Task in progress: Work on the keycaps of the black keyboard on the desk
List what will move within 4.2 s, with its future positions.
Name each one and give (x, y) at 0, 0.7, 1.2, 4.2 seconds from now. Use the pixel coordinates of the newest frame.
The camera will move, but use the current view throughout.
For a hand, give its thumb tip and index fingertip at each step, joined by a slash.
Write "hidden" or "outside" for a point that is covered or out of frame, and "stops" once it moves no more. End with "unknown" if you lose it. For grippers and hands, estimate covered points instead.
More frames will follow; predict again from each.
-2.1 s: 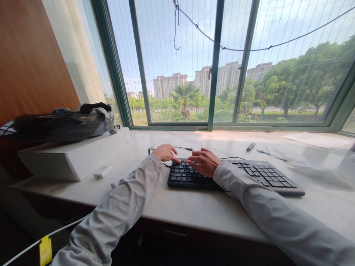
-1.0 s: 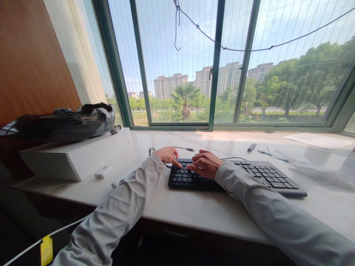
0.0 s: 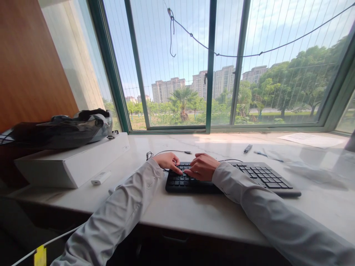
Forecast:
left hand: (183, 174)/(175, 167) (186, 168)/(176, 165) (182, 162)/(176, 160) (168, 152)/(166, 155)
right hand: (186, 172)/(196, 174) (196, 161)/(204, 166) (200, 156)/(209, 161) (233, 148)/(233, 149)

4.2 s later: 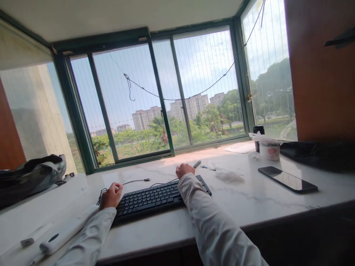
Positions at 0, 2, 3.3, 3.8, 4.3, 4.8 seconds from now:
white cleaning wipe: hidden hidden (202, 179) (169, 191) (123, 208) (140, 194)
left hand: (122, 185)/(121, 189) (115, 187)/(116, 188) (125, 189)/(125, 190) (134, 191)/(141, 188) (122, 189)/(125, 189) (122, 187)/(125, 189)

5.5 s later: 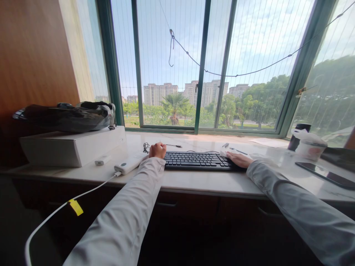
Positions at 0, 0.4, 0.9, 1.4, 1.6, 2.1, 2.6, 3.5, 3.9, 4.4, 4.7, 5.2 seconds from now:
white cleaning wipe: (225, 151) (233, 155) (203, 159) (179, 158) (178, 157) (178, 157) (190, 156) (224, 157) (233, 160) (201, 162) (181, 162) (196, 162)
right hand: (227, 154)/(226, 153) (234, 156)/(233, 154) (199, 160)/(193, 158) (164, 165)/(162, 158) (163, 165)/(161, 158) (164, 164)/(163, 157) (179, 161)/(178, 154) (225, 160)/(222, 155) (235, 163)/(234, 159) (188, 165)/(187, 159) (163, 168)/(163, 161) (184, 172)/(181, 163)

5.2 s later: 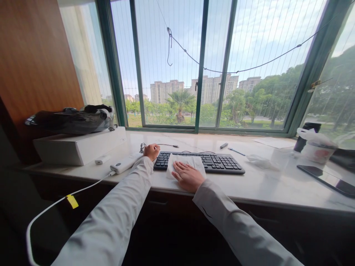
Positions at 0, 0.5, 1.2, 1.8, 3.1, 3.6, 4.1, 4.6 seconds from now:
white cleaning wipe: (186, 164) (221, 166) (237, 166) (197, 163) (222, 155) (223, 155) (166, 155) (166, 152)
right hand: (172, 173)/(173, 164) (213, 175)/(210, 166) (237, 172)/(237, 166) (183, 170)/(183, 161) (215, 160)/(214, 155) (218, 162)/(214, 157) (160, 163)/(156, 158) (164, 156)/(165, 152)

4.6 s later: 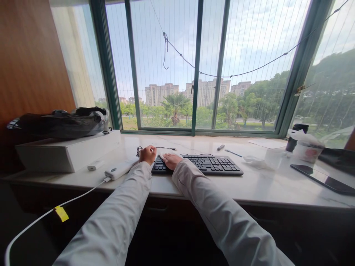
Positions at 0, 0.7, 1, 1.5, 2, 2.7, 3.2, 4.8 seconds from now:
white cleaning wipe: (164, 154) (209, 156) (225, 157) (232, 162) (226, 166) (217, 157) (220, 163) (231, 158)
right hand: (162, 159)/(163, 155) (203, 156)/(203, 154) (221, 157)/(220, 155) (231, 164)/(227, 161) (227, 175)/(221, 167) (212, 156)/(211, 155) (220, 169)/(218, 164) (225, 157)/(224, 156)

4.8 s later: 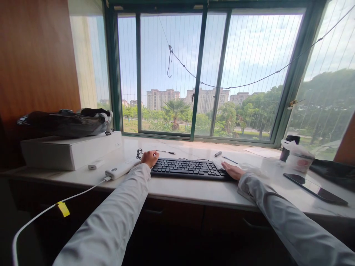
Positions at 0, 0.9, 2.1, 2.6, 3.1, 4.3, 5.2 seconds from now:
white cleaning wipe: (227, 165) (208, 172) (166, 165) (214, 166) (212, 168) (175, 162) (224, 164)
right hand: (222, 163)/(221, 162) (209, 181)/(205, 172) (159, 171)/(160, 164) (211, 169)/(212, 166) (209, 171)/(208, 167) (177, 165)/(175, 160) (224, 167)/(222, 164)

